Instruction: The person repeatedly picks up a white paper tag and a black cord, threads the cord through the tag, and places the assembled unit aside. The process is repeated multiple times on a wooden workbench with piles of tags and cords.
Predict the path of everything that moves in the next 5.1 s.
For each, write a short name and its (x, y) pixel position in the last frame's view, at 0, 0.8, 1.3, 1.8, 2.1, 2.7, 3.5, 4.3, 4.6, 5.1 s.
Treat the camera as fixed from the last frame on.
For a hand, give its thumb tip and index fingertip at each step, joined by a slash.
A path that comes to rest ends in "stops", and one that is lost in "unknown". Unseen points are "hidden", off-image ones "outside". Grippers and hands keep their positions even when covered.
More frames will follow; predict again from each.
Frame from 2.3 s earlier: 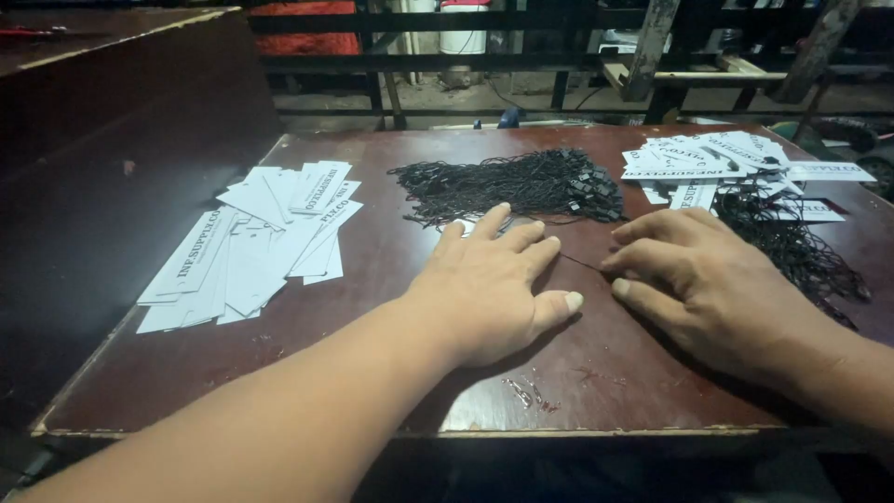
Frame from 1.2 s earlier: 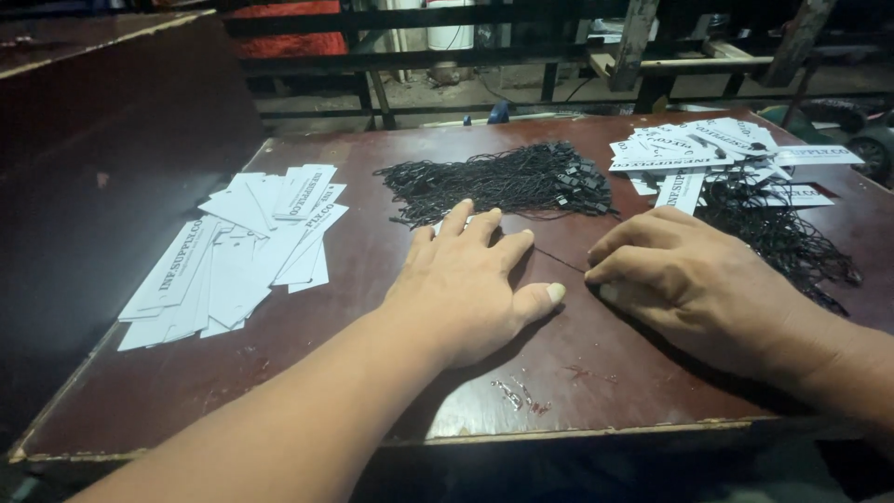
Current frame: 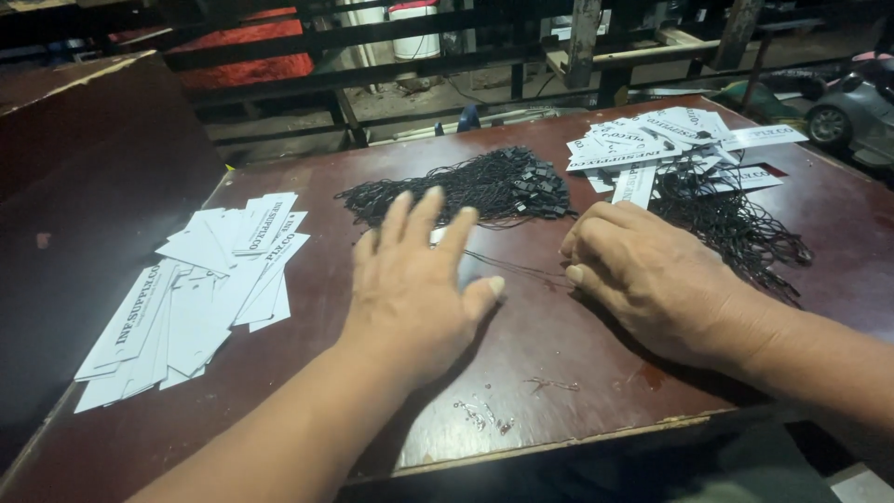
black tag cord: (517, 267) (547, 241) (540, 249) (522, 259) (496, 258) (490, 232) (487, 230) (483, 230) (480, 245) (488, 251)
left hand: (500, 277)/(471, 206) (496, 262)/(497, 231) (475, 266)/(490, 255) (473, 271)/(484, 270) (473, 257)/(478, 237) (430, 248)/(455, 236) (445, 231)/(429, 256) (445, 240)/(440, 253) (479, 251)/(461, 266) (487, 252)/(462, 281)
right hand: (566, 271)/(575, 265) (582, 256)/(599, 258) (583, 254)/(597, 256) (534, 279)/(525, 222) (501, 275)/(489, 255) (518, 240)/(511, 251) (524, 235)/(518, 244) (521, 236)/(512, 215) (487, 278)/(478, 244) (497, 272)/(503, 260)

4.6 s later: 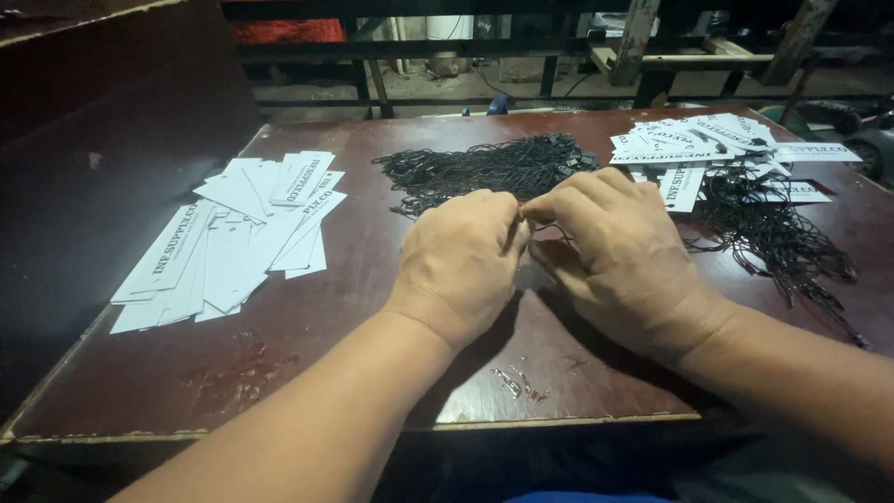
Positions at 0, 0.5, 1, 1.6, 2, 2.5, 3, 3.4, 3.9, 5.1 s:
white printed paper tag: (250, 258) (250, 258) (250, 258) (272, 234) (284, 221) (282, 220) (285, 221) (284, 222) (279, 212) (282, 196)
left hand: (525, 227)/(503, 240) (535, 228)/(505, 254) (534, 228)/(504, 252) (320, 223)/(281, 219) (283, 226)/(258, 242) (270, 228)/(238, 234) (271, 228)/(232, 235) (286, 230)/(249, 250) (280, 224)/(248, 241) (282, 206)/(268, 222)
right hand: (532, 254)/(529, 218) (540, 251)/(549, 238) (529, 259)/(547, 250) (542, 243)/(548, 248) (538, 250)/(548, 248) (540, 247)/(547, 249) stops

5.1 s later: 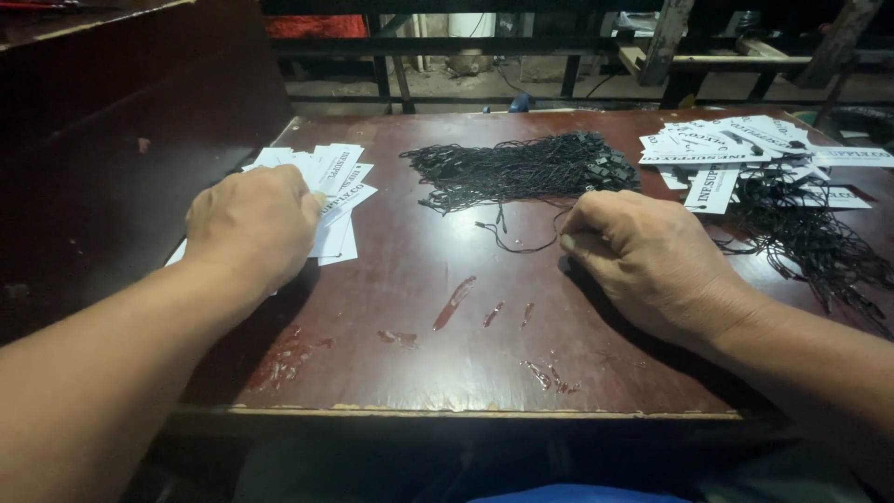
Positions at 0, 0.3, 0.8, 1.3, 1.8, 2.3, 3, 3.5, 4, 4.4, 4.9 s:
white printed paper tag: (316, 184) (307, 175) (329, 157) (314, 137) (430, 175) (464, 216) (505, 214) (486, 189) (530, 193) (552, 265) (554, 267)
black tag cord: (562, 232) (562, 232) (563, 231) (562, 231) (563, 229) (569, 225) (582, 218) (637, 259) (641, 260) (582, 222) (564, 227)
left hand: (316, 194)/(300, 209) (271, 215)/(287, 208) (282, 186)/(315, 138) (308, 182)/(323, 141) (429, 206)/(424, 181) (439, 245)/(441, 177) (501, 226)/(496, 230) (478, 215)/(480, 205) (523, 200)/(543, 211) (552, 235)/(591, 225) (561, 211)/(577, 217)
right hand: (565, 244)/(570, 247) (565, 243)/(571, 245) (565, 241)/(572, 246) (564, 243)/(571, 243) (563, 240)/(572, 246) (569, 237)/(572, 241) (582, 226)/(589, 233) (690, 159)/(688, 166) (696, 156)/(685, 166) (586, 217)/(583, 229) (570, 221)/(559, 237)

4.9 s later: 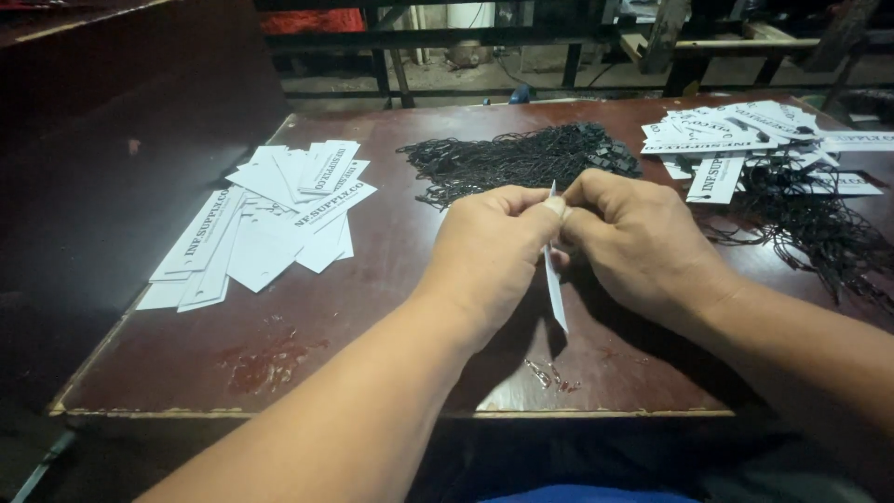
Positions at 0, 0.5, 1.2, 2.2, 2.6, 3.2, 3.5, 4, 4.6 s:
left hand: (560, 207)/(577, 213) (566, 204)/(574, 208) (559, 208)/(571, 222) (561, 201)/(571, 227) (560, 212)/(572, 229) (556, 213)/(572, 228) (556, 210)/(571, 229) (556, 215)/(574, 234) (546, 197)/(563, 237)
right hand: (570, 217)/(559, 234) (568, 204)/(569, 230) (568, 222)/(583, 244) (567, 222)/(563, 247) (565, 216)/(567, 246) (571, 217)/(573, 243) (569, 225)/(562, 245) stops

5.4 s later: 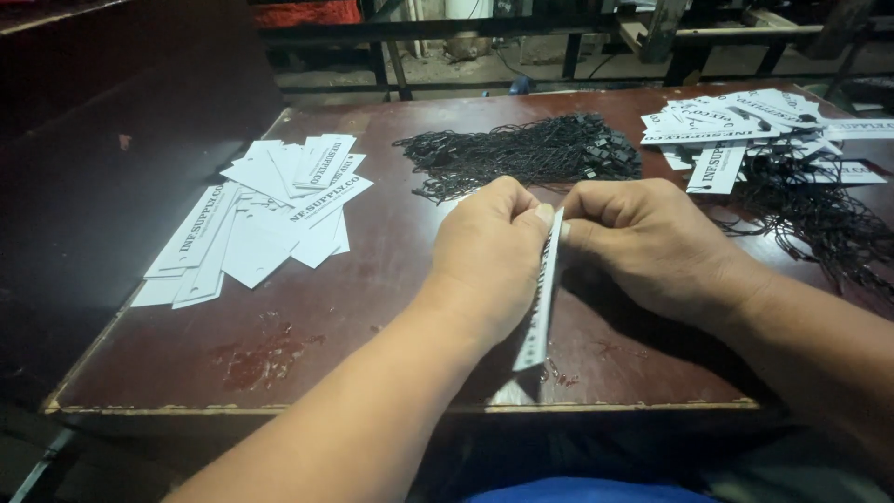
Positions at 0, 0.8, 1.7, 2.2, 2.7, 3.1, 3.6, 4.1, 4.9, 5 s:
white printed paper tag: (542, 289) (625, 121) (694, 94) (739, 92) (746, 96) (741, 101) (736, 82) (701, 121) stops
black tag cord: (562, 224) (557, 205) (583, 194) (571, 193) (575, 193) (570, 191) (644, 185) (685, 211) hidden hidden
left hand: (540, 208)/(534, 237) (523, 191)/(536, 218) (540, 195)/(522, 222) (502, 224)/(494, 255) (486, 220)/(483, 254) (467, 237)/(462, 256) (476, 235)/(474, 255) (477, 222)/(483, 233) (354, 212)/(353, 194) (349, 219)/(344, 212)
right hand: (550, 229)/(552, 257) (577, 182)/(551, 202) (619, 155)/(623, 166) (667, 149)/(666, 149) (668, 153)/(674, 149) (673, 150)/(667, 147) (673, 142)/(680, 145) (798, 88)/(849, 50) (625, 195)/(628, 166) (666, 180)/(662, 150)

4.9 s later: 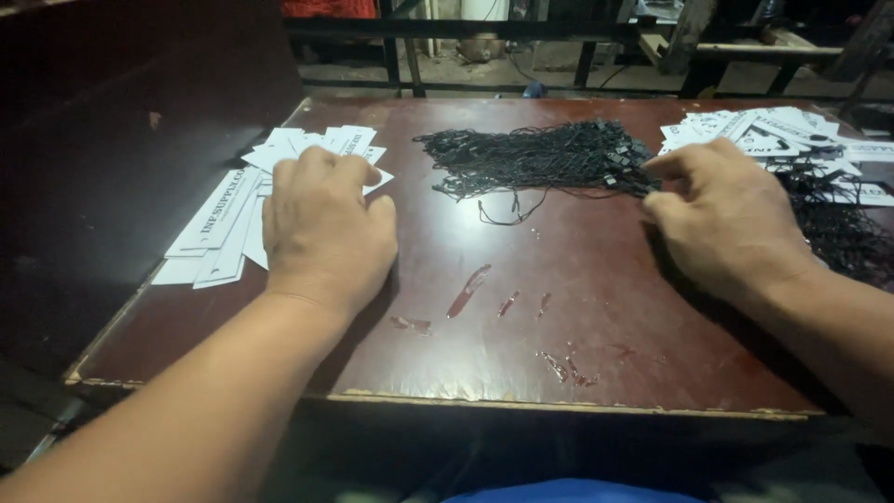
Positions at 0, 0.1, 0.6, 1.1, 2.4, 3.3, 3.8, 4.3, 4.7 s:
left hand: (374, 202)/(373, 185) (369, 210)/(363, 203) (496, 234)/(484, 214) (469, 230)/(446, 224) (457, 226)/(448, 231) (442, 221)/(432, 237) (442, 221)/(434, 234) (448, 220)/(426, 230) (495, 234)/(483, 197)
right hand: (644, 199)/(648, 172) (686, 187)/(683, 157) (651, 201)/(633, 194) (651, 197)/(647, 180) (589, 225)/(580, 211) (635, 207)/(636, 213) (627, 204)/(645, 214) (627, 198)/(642, 206) (608, 220)/(624, 216)

